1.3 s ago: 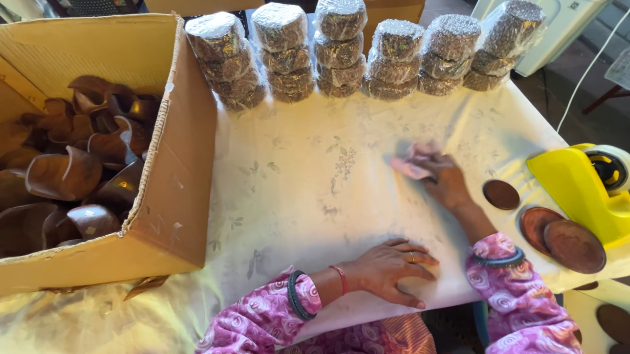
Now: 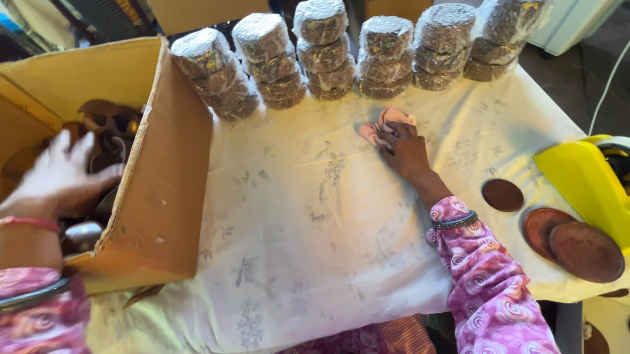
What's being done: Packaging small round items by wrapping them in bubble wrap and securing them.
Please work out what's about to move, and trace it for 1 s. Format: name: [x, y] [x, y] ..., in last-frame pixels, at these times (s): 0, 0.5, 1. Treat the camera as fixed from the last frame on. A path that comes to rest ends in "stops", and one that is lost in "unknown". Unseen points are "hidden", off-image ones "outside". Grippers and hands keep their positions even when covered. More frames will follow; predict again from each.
wavy-edged brown wooden bowl: [77, 203] [77, 203] [100, 187]

